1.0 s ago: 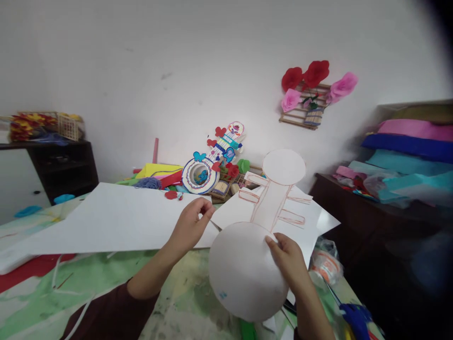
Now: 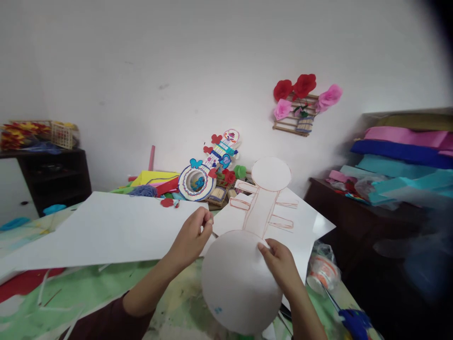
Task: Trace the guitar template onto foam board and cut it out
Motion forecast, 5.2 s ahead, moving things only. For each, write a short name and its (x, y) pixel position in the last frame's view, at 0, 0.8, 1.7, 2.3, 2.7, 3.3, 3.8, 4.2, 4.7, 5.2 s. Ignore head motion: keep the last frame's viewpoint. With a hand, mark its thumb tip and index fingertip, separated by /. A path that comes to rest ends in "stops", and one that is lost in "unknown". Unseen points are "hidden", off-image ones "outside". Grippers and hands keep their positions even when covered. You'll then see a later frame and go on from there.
white guitar-shaped template: (250, 246) (226, 263) (229, 269) stops
left hand: (210, 219)/(207, 225) (230, 240)/(226, 245) (242, 249)/(238, 254) (243, 251)/(239, 257) (242, 249)/(247, 249) (237, 244)/(243, 237) (237, 244)/(243, 240) (235, 239)/(239, 235) (234, 237)/(234, 230) (228, 231)/(225, 233)
right hand: (259, 243)/(265, 255) (237, 258)/(236, 261) (244, 249)/(239, 252) (247, 252)/(246, 259) (251, 247)/(250, 255) (268, 240)/(265, 247) (251, 242)/(246, 241) (250, 243)/(249, 246) (256, 242)/(257, 247) (253, 242)/(249, 245)

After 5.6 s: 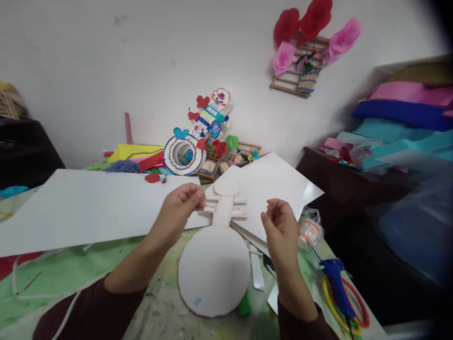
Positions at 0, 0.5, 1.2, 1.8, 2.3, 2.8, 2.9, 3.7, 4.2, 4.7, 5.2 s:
left hand: (205, 191)/(202, 198) (234, 222)/(237, 220) (234, 227)/(232, 231) (230, 228)/(228, 235) (233, 228)/(229, 233) (227, 223)/(227, 228) (224, 219)/(225, 223) (230, 221)/(232, 223) (231, 230)/(230, 235) (238, 269)/(237, 273) (219, 233)/(213, 240)
right hand: (263, 212)/(269, 203) (243, 225)/(243, 211) (243, 222)/(243, 211) (239, 224)/(240, 211) (239, 222)/(242, 210) (238, 223)/(243, 210) (240, 222)/(244, 209) (239, 221)/(243, 208) (237, 224)/(241, 214) (244, 250)/(249, 243) (257, 256)/(259, 251)

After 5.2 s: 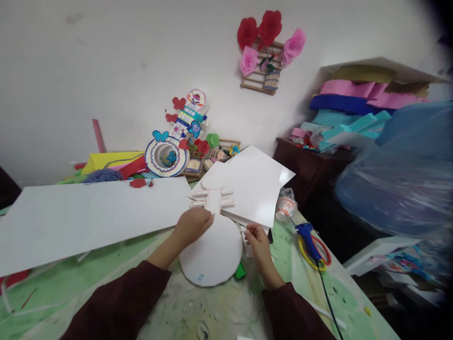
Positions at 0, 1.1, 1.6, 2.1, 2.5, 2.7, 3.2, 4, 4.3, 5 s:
white guitar-shaped template: (212, 224) (225, 210) (226, 206) (219, 207) (215, 199) (202, 201) (182, 232) (199, 270) (196, 270) (200, 263)
green utility knife: (239, 271) (239, 271) (239, 271) (239, 271) (239, 271) (239, 271) (247, 230) (245, 246) (238, 253) (239, 252)
left hand: (212, 218)/(208, 225) (199, 207)/(201, 213) (208, 221)/(211, 214) (202, 222)/(204, 214) (198, 218)/(199, 210) (184, 222)/(187, 213) (160, 253)/(165, 242) (170, 287)/(152, 303) (171, 239)/(166, 245) (179, 230)/(180, 229)
right hand: (246, 230)/(248, 227) (245, 231)/(249, 223) (247, 230)/(253, 220) (244, 234)/(247, 218) (244, 232)/(240, 226) (236, 244)/(235, 243) (247, 244)/(248, 245) (242, 245)/(247, 258) (235, 255)/(238, 265) (233, 262)/(235, 254)

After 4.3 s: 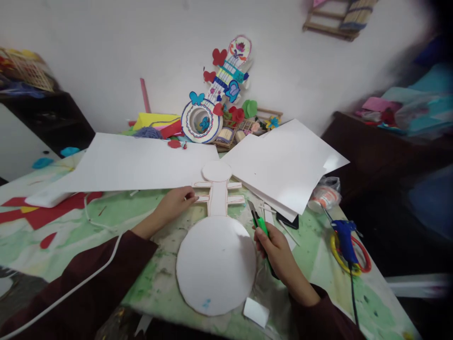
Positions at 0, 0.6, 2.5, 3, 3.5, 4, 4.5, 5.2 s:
white guitar-shaped template: (217, 230) (221, 225) hidden (249, 200) (225, 209) stops
green utility knife: (261, 228) (259, 227) hidden (293, 217) (288, 217) (268, 223) stops
left hand: (198, 198)/(193, 201) (205, 192)/(206, 192) (203, 191)/(203, 194) (205, 191)/(205, 194) (231, 213)/(236, 211) (238, 232)/(251, 229) (237, 234)/(254, 225) (238, 250)/(254, 226)
right hand: (257, 228)/(257, 238) (252, 234)/(256, 228) unknown

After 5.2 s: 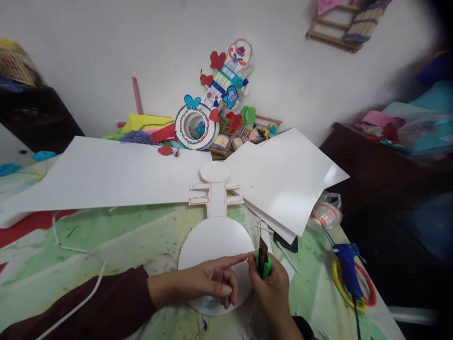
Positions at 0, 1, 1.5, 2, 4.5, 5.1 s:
white guitar-shaped template: (217, 230) (217, 230) (217, 230) (217, 230) hidden (229, 217)
long white foam board: (119, 176) (119, 176) (119, 176) (119, 176) (121, 186) (145, 169)
green utility knife: (265, 263) (263, 266) (264, 265) (263, 266) (282, 274) (282, 274)
left hand: (229, 295)/(249, 256) (229, 299)/(250, 256) (229, 300)/(249, 255) (230, 303)/(249, 255) (150, 151)/(144, 149) (117, 109)/(113, 104)

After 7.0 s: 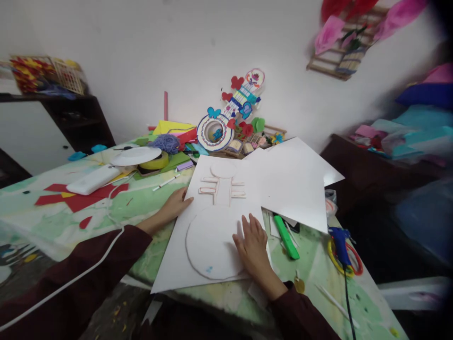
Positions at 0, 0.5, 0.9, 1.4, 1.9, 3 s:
white guitar-shaped template: (220, 217) (214, 207) (218, 206) (209, 211) stops
long white foam board: (212, 219) (209, 207) stops
smaller white foam board sheet: (290, 181) (290, 181) (290, 181) (290, 181) (293, 178) (290, 167)
left hand: (194, 197)/(192, 190) (206, 206)/(205, 192) (205, 206)/(204, 193) (187, 221)/(190, 204) (185, 220)/(189, 203) (174, 187)/(175, 179)
right hand: (236, 234)/(242, 218) (227, 241)/(232, 221) (250, 229)/(259, 217) (241, 251)/(249, 234) (270, 193)/(270, 197) (287, 175)/(287, 174)

